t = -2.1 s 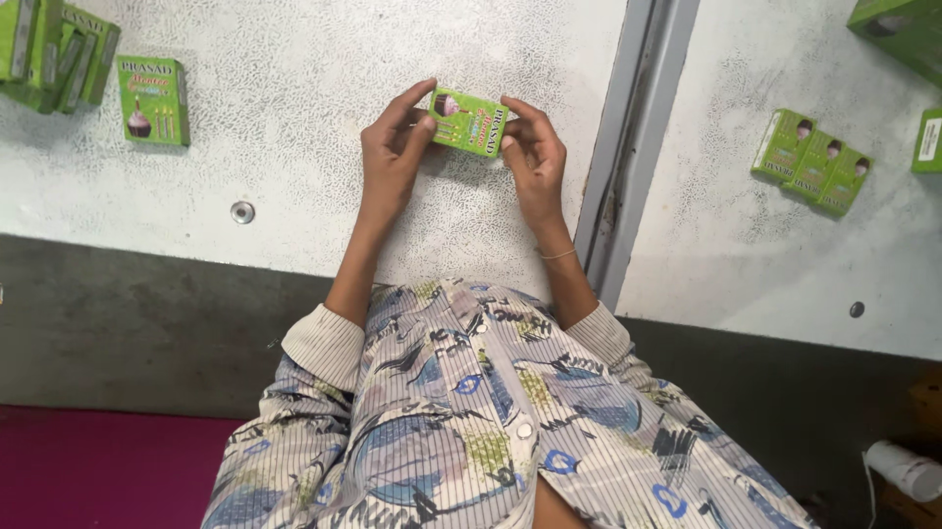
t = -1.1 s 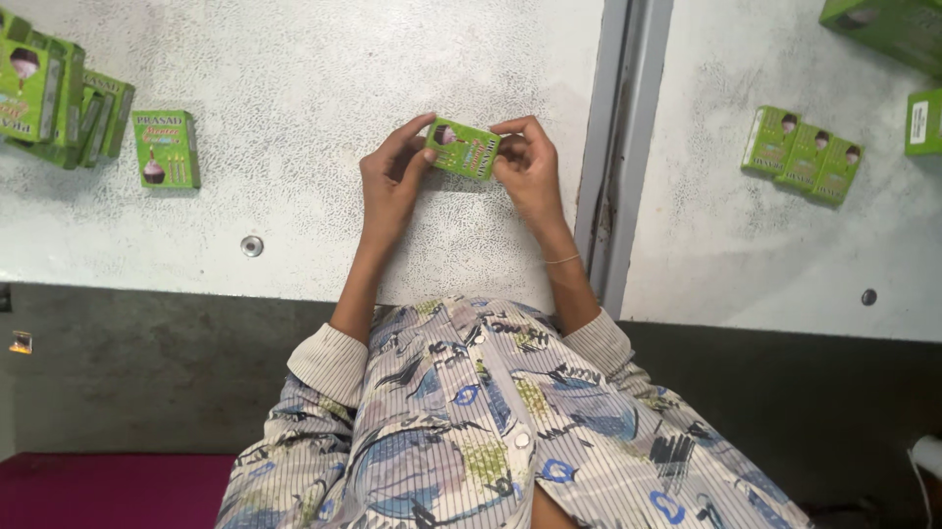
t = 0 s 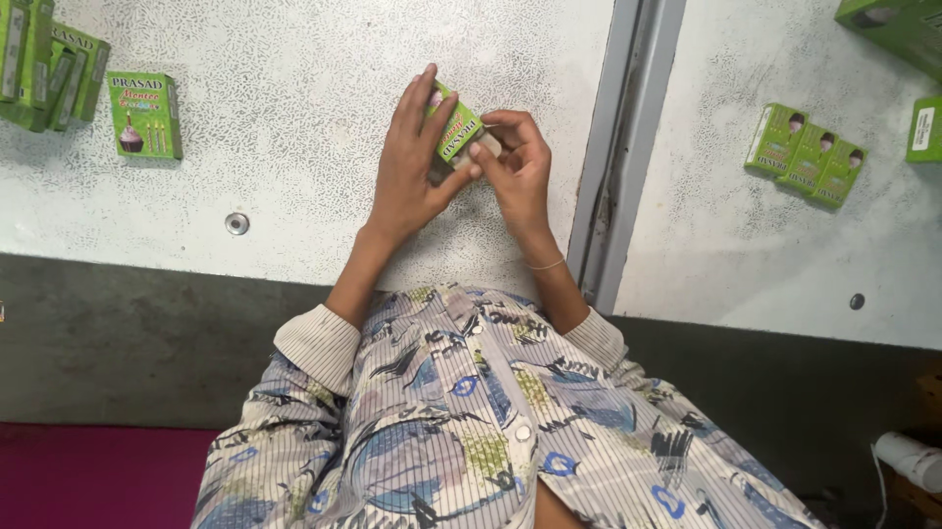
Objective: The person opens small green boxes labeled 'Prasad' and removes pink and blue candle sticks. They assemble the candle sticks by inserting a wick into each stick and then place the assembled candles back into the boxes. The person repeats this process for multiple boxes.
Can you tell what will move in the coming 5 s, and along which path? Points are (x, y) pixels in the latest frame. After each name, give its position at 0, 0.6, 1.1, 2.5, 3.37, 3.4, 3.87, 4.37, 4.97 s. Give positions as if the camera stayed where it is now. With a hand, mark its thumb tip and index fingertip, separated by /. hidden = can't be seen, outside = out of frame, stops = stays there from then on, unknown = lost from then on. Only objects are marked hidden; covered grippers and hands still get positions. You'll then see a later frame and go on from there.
green Prasad candle box: (453, 125) (422, 103) (445, 83) (543, 34) (543, 34) (543, 34) (543, 34) (568, 38) (506, 82)
pink candle stick: hidden hidden hidden (476, 144) (537, 198) (543, 204) (592, 117) (560, 73) hidden
left hand: (474, 161)/(456, 96) (438, 146)/(413, 116) (419, 127)/(419, 86) (410, 156)/(407, 140) (497, 202)/(506, 186) (498, 208)/(504, 192) (484, 145)/(488, 116) (537, 38)/(589, 20) (511, 124)/(507, 46)
right hand: (475, 143)/(486, 121) (471, 139)/(476, 141) (475, 131)/(481, 131) (486, 159)/(494, 146) (544, 192)/(569, 185) (553, 202)/(576, 191) (615, 127)/(622, 124) (570, 85)/(576, 84) (538, 98)/(539, 66)

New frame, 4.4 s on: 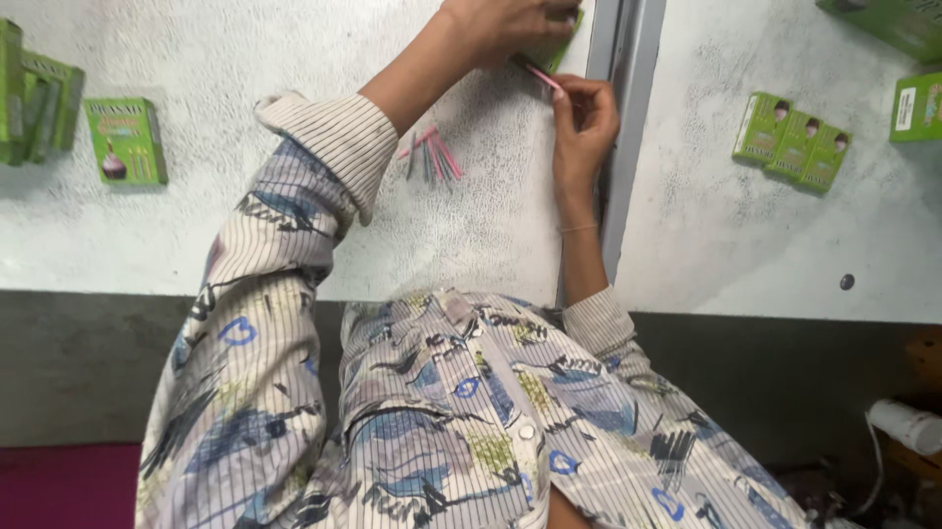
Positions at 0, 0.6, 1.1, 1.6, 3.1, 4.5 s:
green Prasad candle box: (551, 41) (491, 96) (349, 158) (335, 158) (344, 190) (380, 162)
pink candle stick: hidden hidden (445, 154) (451, 164) (528, 214) (417, 144)
left hand: (519, 42)/(570, 22) (498, 136)/(490, 60) (385, 202)/(333, 136) (415, 193)/(397, 151) (515, 249)/(502, 216) (393, 191)/(353, 115)
right hand: (555, 90)/(561, 88) (524, 111)/(523, 79) (460, 174)/(463, 169) (465, 175)/(478, 173) (549, 200)/(582, 190) (422, 147)/(423, 128)

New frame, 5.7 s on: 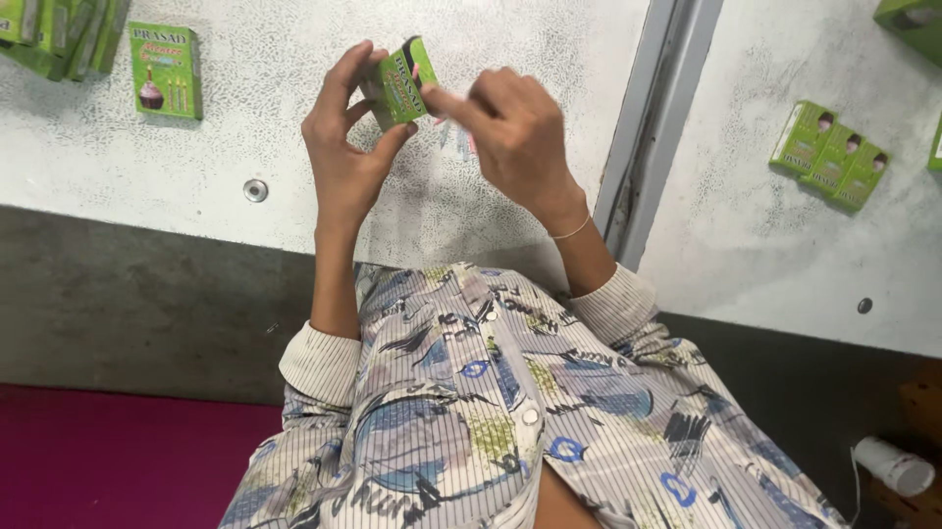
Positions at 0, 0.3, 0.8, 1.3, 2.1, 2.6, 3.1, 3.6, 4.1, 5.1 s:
green Prasad candle box: (400, 84) (397, 89) (433, 111) (427, 122) (348, 97) (336, 105) (336, 105) (336, 105) (336, 105) (428, 127)
pink candle stick: (498, 46) (498, 46) (498, 46) (498, 46) (498, 46) (497, 167) (520, 181) (534, 174) (522, 172) hidden
left hand: (412, 124)/(370, 46) (411, 130)/(383, 64) (442, 145)/(421, 80) (442, 156)/(426, 90) (349, 136)/(330, 67) (500, 164)/(515, 118) (489, 160)/(483, 153) (495, 175)/(497, 169) (481, 172)/(484, 168) (449, 154)/(405, 83)
right hand: (468, 101)/(436, 84) (507, 91)/(477, 83) (476, 111)/(467, 115) (470, 112)/(484, 103) (520, 110)/(506, 99) (493, 187)/(521, 101) (536, 177)/(548, 165) (549, 158)/(564, 152) (550, 159)/(571, 154) (536, 118)/(538, 108)

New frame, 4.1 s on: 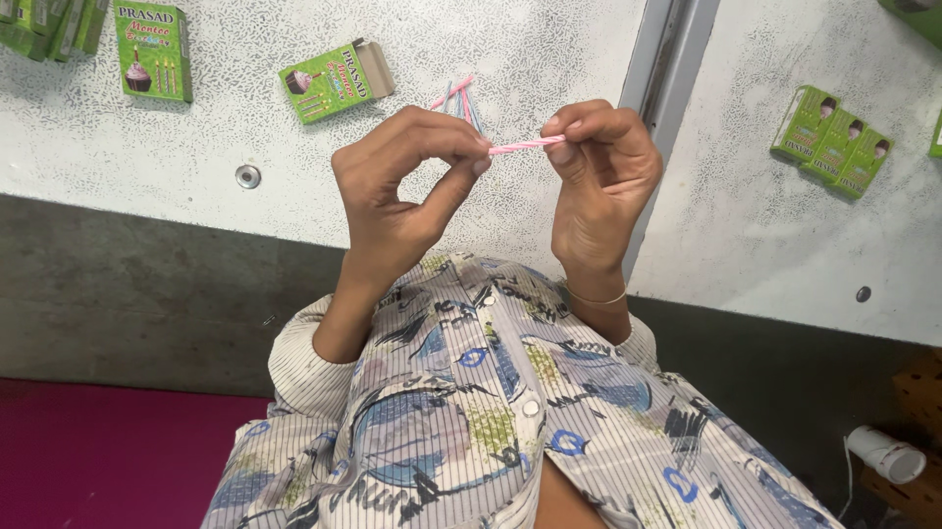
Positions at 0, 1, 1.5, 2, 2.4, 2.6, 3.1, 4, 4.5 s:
green Prasad candle box: (328, 84) (425, 109) (340, 110) (340, 110) (340, 110) (340, 110) (362, 100) (392, 111) (379, 113)
blue candle stick: hidden hidden (491, 106) (487, 112) (540, 150) (545, 156) (506, 122) hidden hidden
blue candle stick: hidden hidden (488, 115) (488, 115) (488, 115) (488, 115) (488, 115) (508, 139) (525, 158)
left hand: (480, 155)/(483, 150) (446, 140)/(401, 63) (436, 134)/(430, 78) (440, 133)/(446, 90) (511, 142)/(514, 122) (520, 156)/(520, 141) (374, 139)/(337, 36) (417, 155)/(381, 56) (500, 160)/(504, 145)
right hand: (551, 142)/(572, 136) (536, 100)/(538, 89) (493, 126)/(507, 121) (495, 125)/(507, 123) (559, 161)/(573, 158) (565, 159)/(582, 148) (529, 103)/(538, 95) (502, 124)/(508, 118) (557, 161)/(557, 150)

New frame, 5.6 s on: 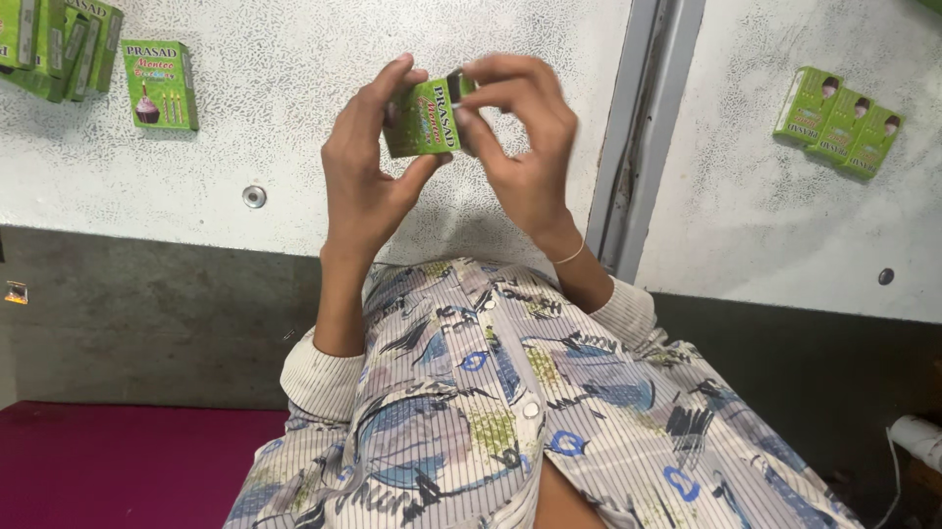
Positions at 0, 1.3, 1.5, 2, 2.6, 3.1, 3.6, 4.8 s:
green Prasad candle box: (425, 118) (350, 130) (350, 130) (384, 117) (336, 126) (317, 130) (317, 130) (348, 114)
pink candle stick: hidden (509, 151) (501, 152) (502, 120) hidden hidden hidden hidden
pink candle stick: (434, 108) (434, 108) (434, 108) (434, 108) (434, 108) (446, 129) (509, 132) hidden
left hand: (450, 156)/(404, 70) (497, 166)/(492, 140) (479, 165)/(470, 136) (412, 150)/(360, 73) (357, 156)/(303, 85) (447, 140)/(444, 99) (474, 161)/(470, 136) (385, 152)/(357, 87)
right hand: (475, 109)/(479, 103) (531, 148)/(540, 136) (523, 152)/(538, 144) (533, 123)/(546, 114) (451, 124)/(444, 107) (498, 126)/(497, 125) (540, 135)/(539, 127) (470, 136)/(475, 135)

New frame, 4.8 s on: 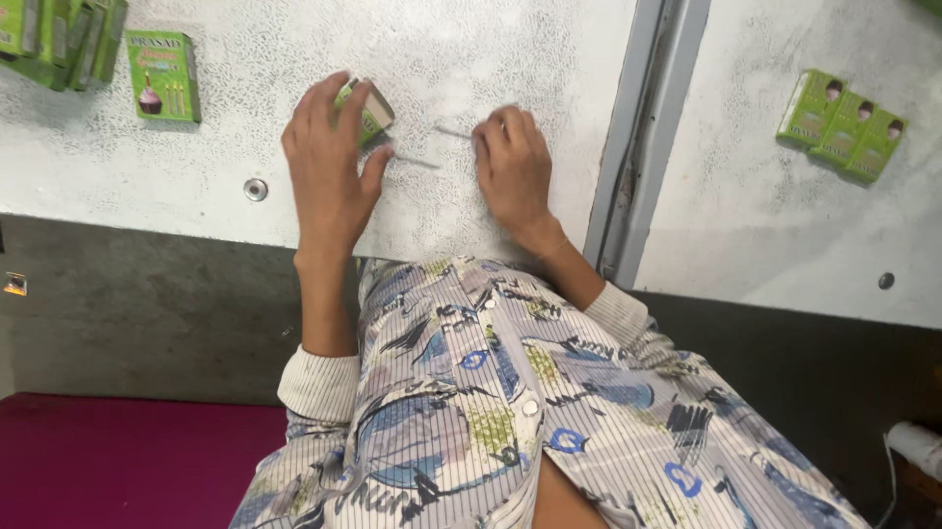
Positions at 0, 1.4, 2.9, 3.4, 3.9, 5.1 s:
green Prasad candle box: (358, 115) (417, 130) (324, 125) (324, 125) (324, 125) (309, 111)
blue candle stick: (453, 132) (467, 118) hidden hidden hidden hidden
blue candle stick: (417, 162) (417, 162) (474, 150) (490, 160) (510, 138) hidden
left hand: (393, 153)/(367, 88) (433, 171)/(389, 97) (493, 159)/(483, 144) (501, 173)/(499, 156) (465, 162)/(446, 119) (359, 148)/(312, 92)
right hand: (477, 140)/(482, 138) (478, 120)/(484, 115) (490, 166)/(508, 143) (518, 167)/(528, 158) (547, 138)/(552, 136) (426, 178)/(398, 174)

